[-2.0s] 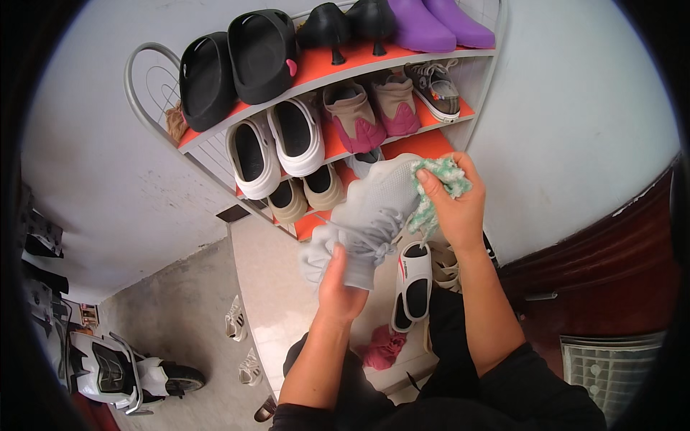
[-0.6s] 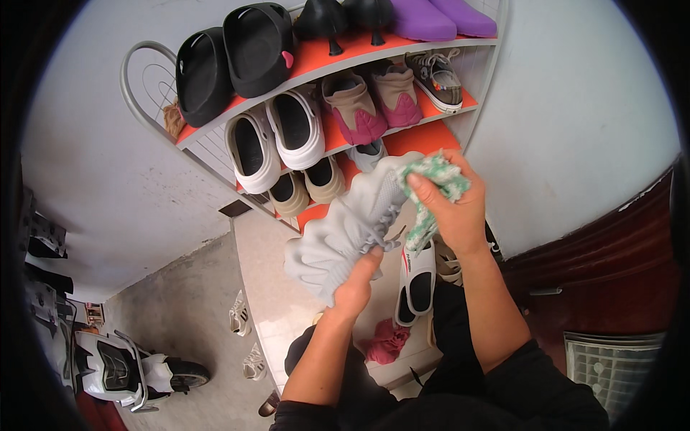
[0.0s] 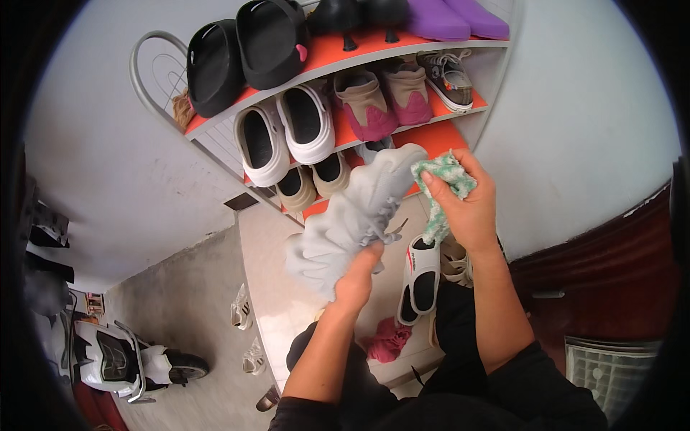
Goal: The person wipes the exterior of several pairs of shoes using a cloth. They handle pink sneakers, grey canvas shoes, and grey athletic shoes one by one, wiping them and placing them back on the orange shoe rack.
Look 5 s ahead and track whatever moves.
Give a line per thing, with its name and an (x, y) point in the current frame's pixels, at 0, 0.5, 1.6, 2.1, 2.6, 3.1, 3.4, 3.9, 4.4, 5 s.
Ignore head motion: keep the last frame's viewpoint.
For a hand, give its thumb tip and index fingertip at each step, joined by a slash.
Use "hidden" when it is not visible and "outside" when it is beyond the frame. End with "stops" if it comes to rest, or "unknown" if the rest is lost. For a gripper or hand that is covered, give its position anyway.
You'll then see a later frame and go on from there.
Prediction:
light grey athletic shoe: (354, 219) (352, 236) (351, 244) (349, 240) (367, 214) (381, 197) (350, 198) (367, 200) (392, 207) (444, 212)
green and white cloth: (443, 185) (403, 209) (387, 246) (397, 231) (406, 204) (364, 246) (408, 224) (435, 187) (443, 169) (474, 192)
left hand: (376, 245)/(373, 227) (371, 250)/(365, 241) (408, 247)/(405, 224) (390, 233)/(392, 221) (366, 245)/(375, 230) (324, 212)/(364, 199) (300, 212)/(339, 188) (305, 214)/(347, 191) (322, 214)/(369, 198) (421, 258)/(409, 240)
right hand: (425, 176)/(437, 165) (400, 214)/(403, 189) (387, 253)/(371, 237) (393, 239)/(392, 216) (410, 201)/(415, 180) (367, 254)/(366, 232) (402, 229)/(403, 210) (418, 188)/(433, 176) (436, 166)/(453, 155) (459, 181)/(475, 173)

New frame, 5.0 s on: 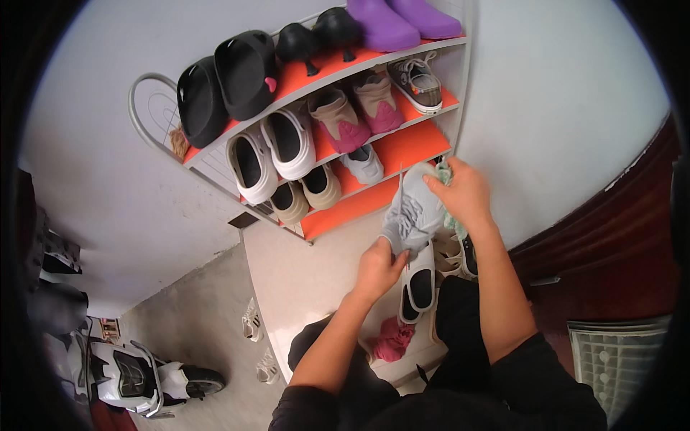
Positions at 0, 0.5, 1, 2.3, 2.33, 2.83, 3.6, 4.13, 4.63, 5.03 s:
light grey athletic shoe: (415, 210) (415, 162) (394, 154) (388, 150) stops
green and white cloth: (446, 189) (475, 168) (489, 153) (482, 171) (480, 171) (479, 170) (494, 157) (513, 154) (506, 156) (472, 179)
white slide with black insole: (420, 278) (420, 278) (420, 278) (420, 278) (420, 278) (375, 284) (385, 262) stops
grey canvas sneaker with white laces: (469, 256) (469, 256) (469, 256) (469, 256) (469, 256) (469, 256) (478, 245) (474, 243) (468, 241) (429, 229)
left hand: (405, 256)/(393, 241) (413, 173)/(406, 171) (393, 147)/(386, 132) (408, 289)/(402, 290) (407, 288)/(401, 290) (363, 301)/(359, 304) (474, 265)/(472, 252) (479, 262)/(478, 255) (468, 262)/(462, 259) (425, 272)/(414, 268)
right hand: (429, 180)/(446, 170) (474, 147)/(476, 151) (491, 136)/(489, 140) (491, 119)/(480, 116) (490, 120)/(477, 117) (484, 123)/(475, 121) (506, 130)/(501, 128) (527, 125)/(518, 129) (514, 127)/(510, 131) (466, 149)/(469, 155)

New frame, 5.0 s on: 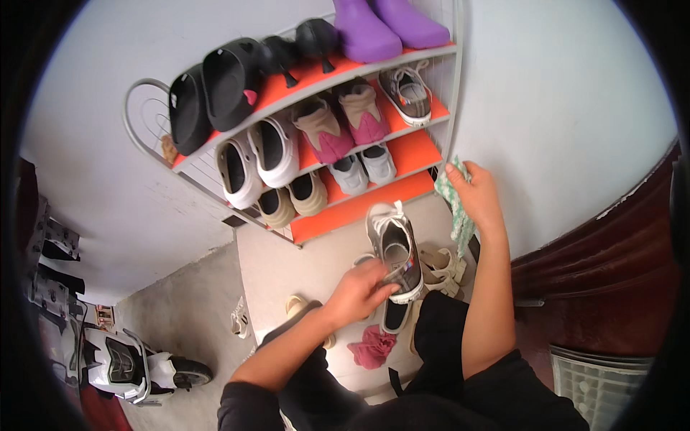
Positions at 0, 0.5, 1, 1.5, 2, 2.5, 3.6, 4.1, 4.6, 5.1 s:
green and white cloth: (455, 196) (443, 246) (409, 237) (375, 227) (379, 216) (403, 197) (383, 205) (350, 217) (372, 216) (370, 214)
grey canvas sneaker with white laces: (395, 251) (266, 253) (279, 240) (258, 246) (280, 260) (314, 243) (309, 247) (306, 249) (298, 236) (308, 241)
left hand: (397, 289)/(387, 284) (369, 299)/(384, 284) (295, 239)/(340, 223) (275, 247)/(301, 224) (310, 253)/(323, 236) (318, 256)/(334, 235) (283, 258)/(319, 234) (287, 255)/(313, 230) (272, 250)/(292, 230) (278, 252)/(300, 234)
right hand: (449, 165)/(454, 171) (431, 180)/(403, 181) (376, 217)/(376, 178) (370, 176)/(370, 169) (352, 201)/(369, 177) (384, 177)/(395, 172) (362, 187)/(368, 175) (355, 218)/(349, 202) (359, 210)/(369, 195) (357, 204)/(370, 191)

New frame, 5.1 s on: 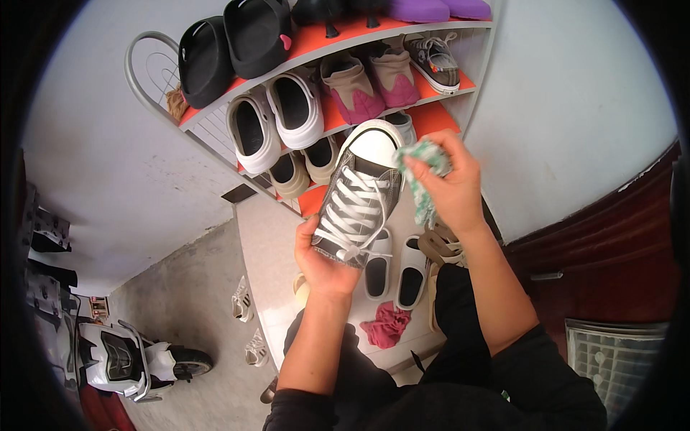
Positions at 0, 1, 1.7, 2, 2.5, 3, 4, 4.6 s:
green and white cloth: (423, 170) (378, 218) (364, 248) (382, 272) (395, 219) (421, 174) (391, 197) (441, 158)
grey canvas sneaker with white laces: (361, 196) (332, 193) (331, 187) (333, 191) (352, 193) (345, 219) (347, 229) (357, 215)
left hand: (312, 215)/(339, 193) (290, 221)/(305, 193) (291, 217)/(308, 194) (292, 208)/(311, 187) (314, 206)/(341, 187) (375, 235)/(378, 232) (383, 239)/(376, 226) (365, 241)/(370, 234)
right hand: (410, 160)/(423, 146) (358, 208)/(368, 198) (342, 243)/(348, 228) (364, 282)/(360, 267) (376, 222)/(382, 209) (402, 164)/(411, 158) (375, 193)/(388, 176) (431, 145)/(446, 138)

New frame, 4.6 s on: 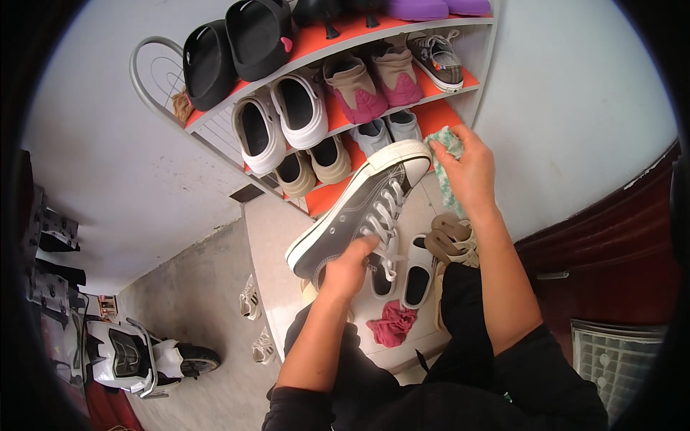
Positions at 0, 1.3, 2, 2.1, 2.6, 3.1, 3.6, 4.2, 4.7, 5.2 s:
green and white cloth: (444, 156) (437, 171) (368, 240) (373, 256) (395, 228) (402, 206) (411, 182) (462, 147) (503, 151) (496, 153)
grey canvas sneaker with white laces: (361, 213) (381, 197) (333, 211) (327, 215) (328, 218) (365, 225) (446, 179) (442, 126) (439, 118) (439, 118)
left hand: (368, 239)/(374, 232) (397, 233)/(388, 218) (310, 201)/(325, 194) (302, 204)/(315, 195) (293, 209)/(305, 197) (345, 209)/(355, 208) (438, 170)/(439, 171) (435, 105)/(435, 100) (375, 239)/(384, 237) (416, 289)/(419, 289)
right hand: (434, 143)/(449, 136) (411, 152)/(423, 150) (361, 249)/(356, 232) (364, 268)/(359, 252) (374, 221)/(382, 209) (387, 193)/(389, 176) (404, 170)/(410, 156) (458, 139)/(462, 125) (509, 114)/(508, 109) (508, 104)/(495, 99)

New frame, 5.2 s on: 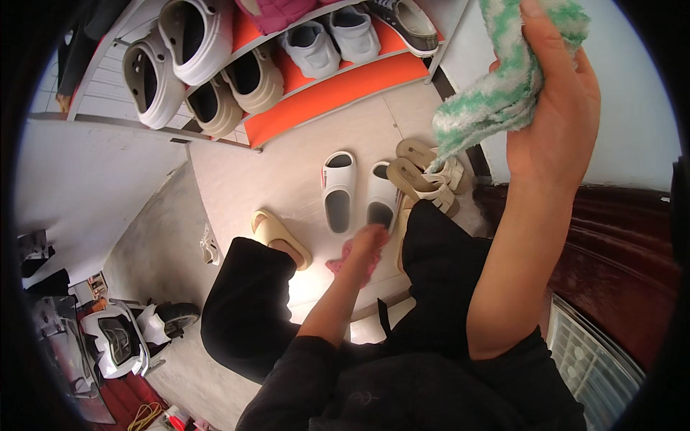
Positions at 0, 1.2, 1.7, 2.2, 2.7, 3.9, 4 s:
green and white cloth: (507, 81) (495, 66) (434, 82) (412, 80) (356, 112) (338, 93) (340, 94)
cream strapped sandal: (420, 186) (332, 177) (330, 211) (155, 260) (166, 210) (202, 216) (203, 215)
left hand: (378, 226)/(382, 225) (314, 190)/(321, 178) (294, 222)/(316, 203) (129, 290)/(115, 222) (191, 205)/(197, 133) (255, 218)/(248, 168) (253, 221)/(244, 163)
right hand: outside (516, 8)/(498, 5) (434, 18)/(428, 13) (448, 8)/(421, 4) (351, 49)/(348, 31) (300, 72)/(328, 67) (302, 71)/(329, 65)

